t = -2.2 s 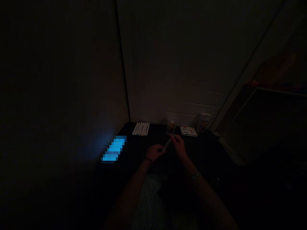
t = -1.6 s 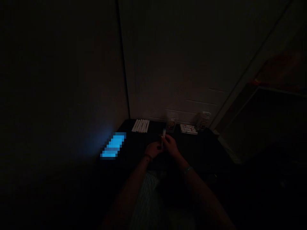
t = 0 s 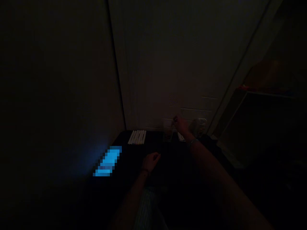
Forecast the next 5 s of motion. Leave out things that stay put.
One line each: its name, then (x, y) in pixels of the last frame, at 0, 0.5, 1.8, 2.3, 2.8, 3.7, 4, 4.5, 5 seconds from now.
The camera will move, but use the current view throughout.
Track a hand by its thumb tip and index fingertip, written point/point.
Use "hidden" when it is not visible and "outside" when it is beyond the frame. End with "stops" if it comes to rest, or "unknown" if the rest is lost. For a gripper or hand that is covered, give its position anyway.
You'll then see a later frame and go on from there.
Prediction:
white marker pen: (144, 137) (144, 137) (148, 136) (154, 136) (161, 154) (162, 154) stops
left hand: (161, 155)/(160, 158) (160, 155)/(160, 158) (146, 143)/(144, 139) (148, 143)/(145, 145) (152, 152)/(153, 159) (153, 151)/(154, 154) (153, 151)/(152, 154) (157, 152)/(155, 153) (159, 153)/(155, 153)
right hand: (173, 122)/(175, 119) (170, 125)/(171, 124) (172, 146)/(169, 146) (171, 146)/(168, 147) (173, 150)/(169, 151) (173, 152)/(172, 152) stops

